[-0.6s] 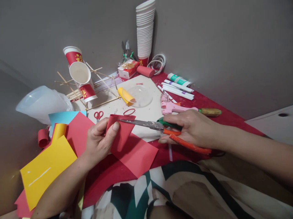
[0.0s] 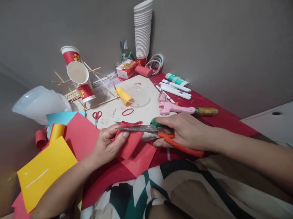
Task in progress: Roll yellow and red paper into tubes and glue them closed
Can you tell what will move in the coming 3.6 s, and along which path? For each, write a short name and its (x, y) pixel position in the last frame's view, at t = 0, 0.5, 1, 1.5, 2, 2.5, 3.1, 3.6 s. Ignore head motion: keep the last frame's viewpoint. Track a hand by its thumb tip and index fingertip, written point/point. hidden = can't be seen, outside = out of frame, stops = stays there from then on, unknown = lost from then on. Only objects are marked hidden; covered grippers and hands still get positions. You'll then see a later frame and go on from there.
red paper tube: (129, 139) (126, 143) (105, 118) (104, 117) (102, 117) (103, 117) stops
large scissors with orange and green handles: (158, 130) (159, 123) (151, 80) (143, 82) (144, 84) stops
thin red paper ring: (128, 112) (128, 112) (128, 112) (128, 112) (126, 113) (124, 115) (159, 94) (201, 87)
red paper ring offcut: (131, 124) (119, 123) (119, 123) (119, 123) (119, 123) (129, 118) (162, 97) (203, 82)
left hand: (128, 132)/(131, 136) (130, 131)/(127, 140) (103, 108)/(106, 111) (100, 108)/(105, 108) (100, 109)/(100, 108) (100, 110)/(101, 109) (103, 111)/(105, 109) (105, 110)/(108, 109)
right hand: (152, 142)/(169, 133) (153, 132)/(170, 128) (151, 85)/(160, 81) (143, 83)/(146, 79) (124, 124)/(124, 125) (127, 118)/(132, 117) (156, 97)/(158, 100) (205, 88)/(196, 96)

